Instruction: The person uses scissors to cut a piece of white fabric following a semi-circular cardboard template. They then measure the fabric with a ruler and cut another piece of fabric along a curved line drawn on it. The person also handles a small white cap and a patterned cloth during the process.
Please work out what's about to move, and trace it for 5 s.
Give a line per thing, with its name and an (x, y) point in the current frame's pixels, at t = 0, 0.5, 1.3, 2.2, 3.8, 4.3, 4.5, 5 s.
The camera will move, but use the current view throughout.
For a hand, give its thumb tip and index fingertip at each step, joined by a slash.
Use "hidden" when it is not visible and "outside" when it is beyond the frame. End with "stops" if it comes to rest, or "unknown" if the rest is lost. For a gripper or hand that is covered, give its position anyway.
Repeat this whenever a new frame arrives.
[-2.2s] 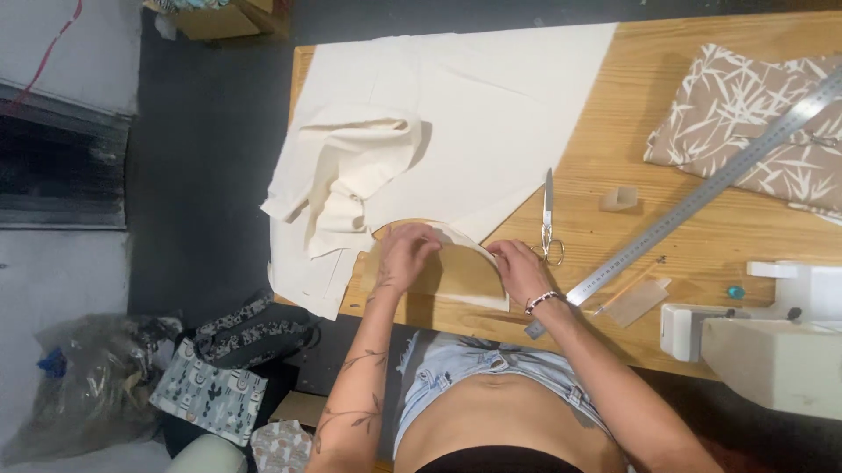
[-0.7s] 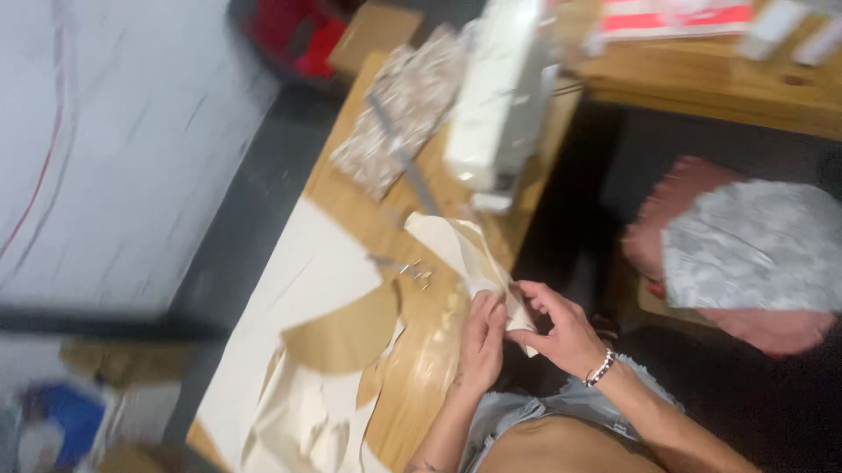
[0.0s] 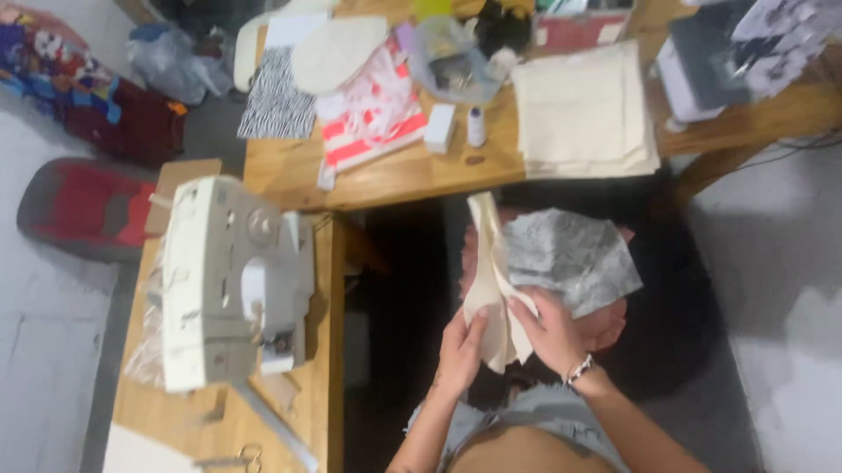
round cream fabric piece: (493, 289) (517, 263) (522, 277) (559, 263) (561, 259) (496, 210) (450, 162) (324, 36)
left hand: (485, 310)/(496, 312) (529, 277)/(532, 281) (503, 282)/(495, 278) (457, 384)/(455, 377) (495, 377)/(491, 367) (481, 207)/(488, 200) (418, 150)/(429, 145) (270, 23)/(280, 37)
right hand: (507, 296)/(512, 303) (525, 288)/(521, 285) (571, 269)/(570, 269) (504, 370)/(504, 366) (511, 303)/(522, 277) (489, 255)/(488, 240) (470, 191)/(509, 151) (364, 35)/(376, 34)

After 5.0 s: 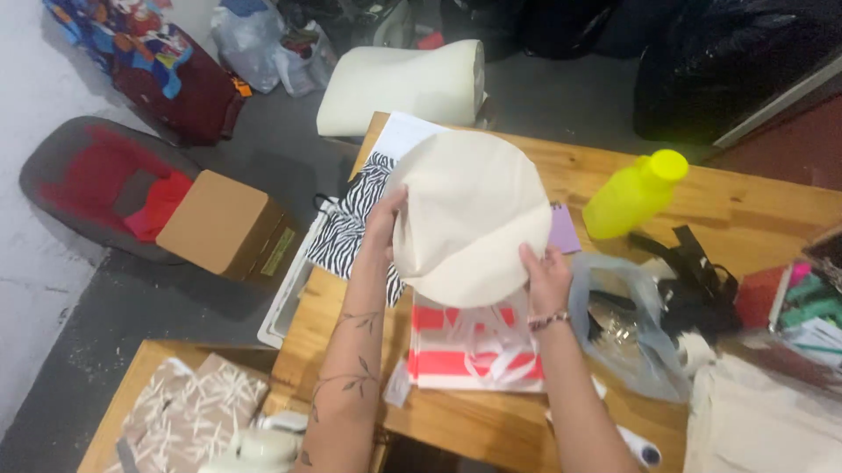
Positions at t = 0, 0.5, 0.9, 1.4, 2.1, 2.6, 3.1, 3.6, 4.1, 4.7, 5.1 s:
left hand: (409, 186)/(411, 190) (408, 192)/(403, 185) (432, 251)/(411, 236) outside outside outside outside outside outside outside outside
right hand: (523, 244)/(536, 239) (526, 212)/(539, 205) (517, 269)/(539, 248) outside outside outside outside outside outside outside outside

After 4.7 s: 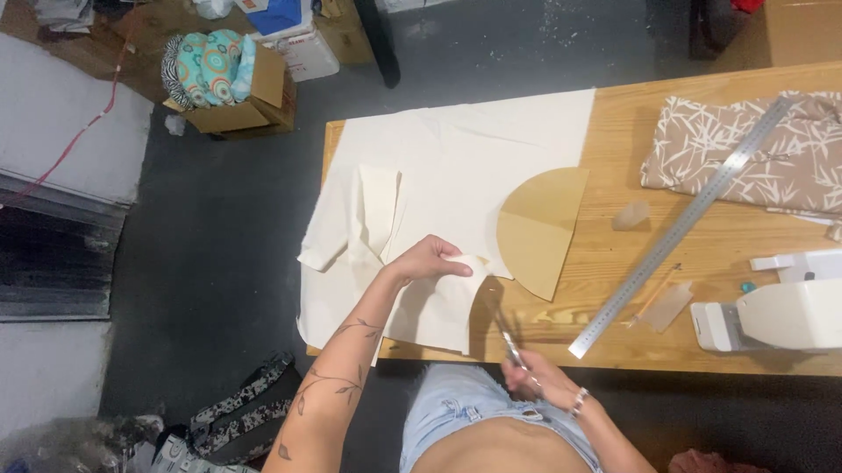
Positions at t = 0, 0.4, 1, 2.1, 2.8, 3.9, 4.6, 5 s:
metal scissors: (508, 342) (493, 312) (503, 309) (586, 284) (586, 284) hidden hidden hidden
cream fabric offcut strip: (395, 263) (395, 263) (398, 269) outside outside outside outside outside
left hand: (474, 273)/(436, 262) (470, 276)/(469, 270) (480, 290)/(477, 287) outside outside outside outside outside
right hand: (507, 372)/(510, 375) (484, 333)/(493, 344) (492, 334)/(508, 344) (403, 274)/(408, 304) outside outside outside outside

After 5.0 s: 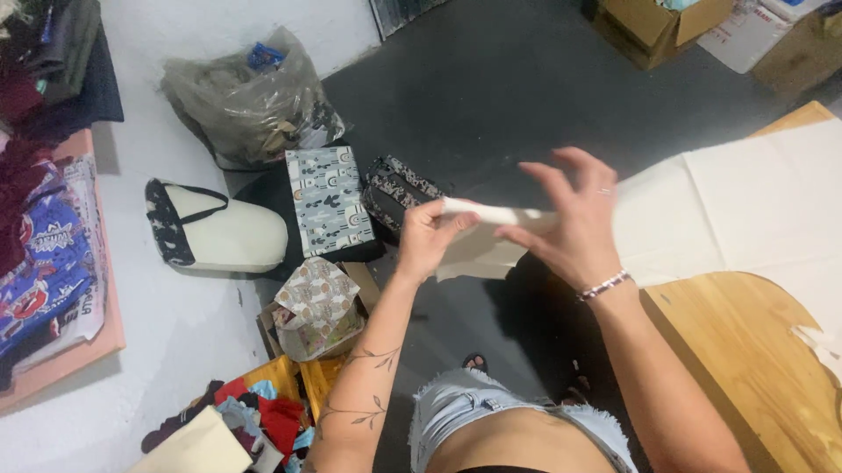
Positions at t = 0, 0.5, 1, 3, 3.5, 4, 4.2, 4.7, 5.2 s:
cream fabric offcut strip: (484, 236) (482, 232) (480, 248) outside outside outside outside (442, 309) (433, 324)
left hand: (483, 218)/(478, 207) (478, 289)/(479, 276) (420, 231)/(452, 224) outside (73, 277)/(44, 287) outside/(16, 308) outside (361, 332)/(372, 329) (345, 334)/(379, 324)
right hand: (499, 233)/(523, 166) (468, 161)/(474, 161) (535, 300)/(533, 293) unknown

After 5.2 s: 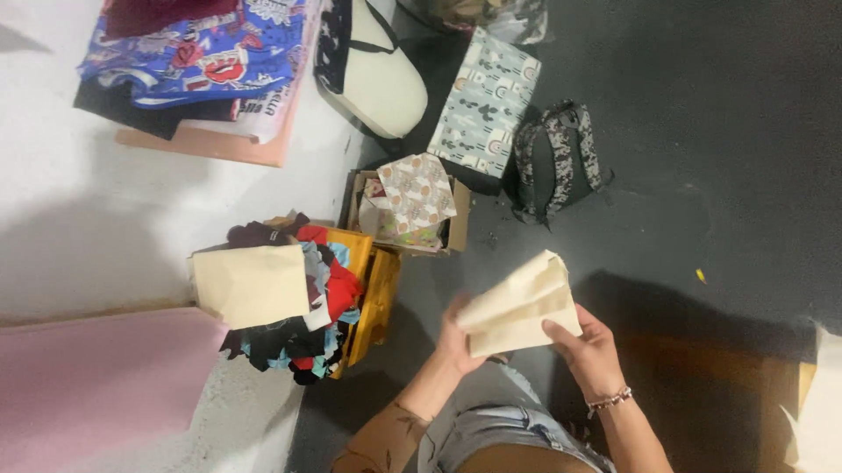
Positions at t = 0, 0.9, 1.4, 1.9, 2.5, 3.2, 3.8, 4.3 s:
large white fabric sheet: (822, 407) (822, 407) (822, 407) (822, 407) (822, 407) outside outside outside
cream fabric offcut strip: (521, 310) (446, 253) (407, 209) (407, 209) (407, 209) (407, 209) (407, 209) hidden
left hand: (469, 289)/(508, 303) (442, 253)/(442, 251) (482, 292)/(493, 292) (567, 351)/(575, 350) outside/(822, 423) (695, 382)/(724, 365) (664, 431)/(652, 399) outside
right hand: (545, 329)/(550, 301) (576, 353)/(571, 346) (585, 358)/(579, 352) (652, 393)/(646, 385) outside outside outside outside

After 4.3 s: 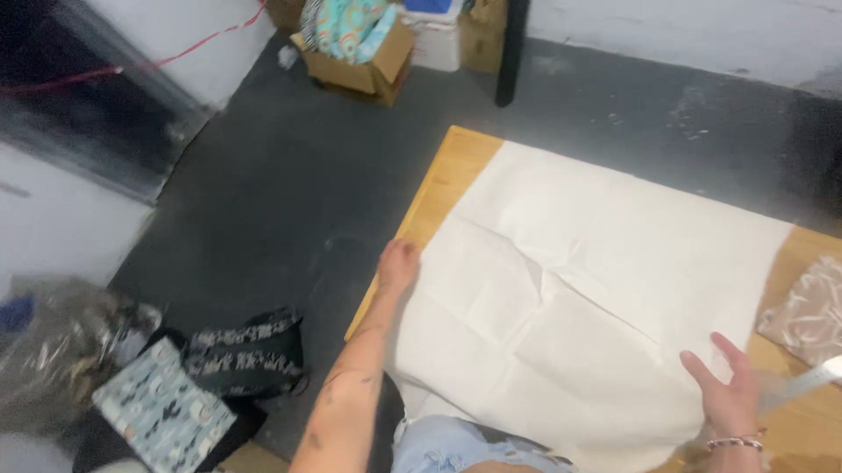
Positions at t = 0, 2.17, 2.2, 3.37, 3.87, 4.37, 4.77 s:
large white fabric sheet: (579, 302) (238, 188) (246, 184) (415, 182) (431, 203) (521, 255) (543, 279)
left hand: (412, 249)/(414, 249) outside outside (12, 154)/(16, 124) outside (340, 84)/(328, 105) (477, 190)/(473, 174)
right hand: (686, 355)/(713, 338) outside outside unknown

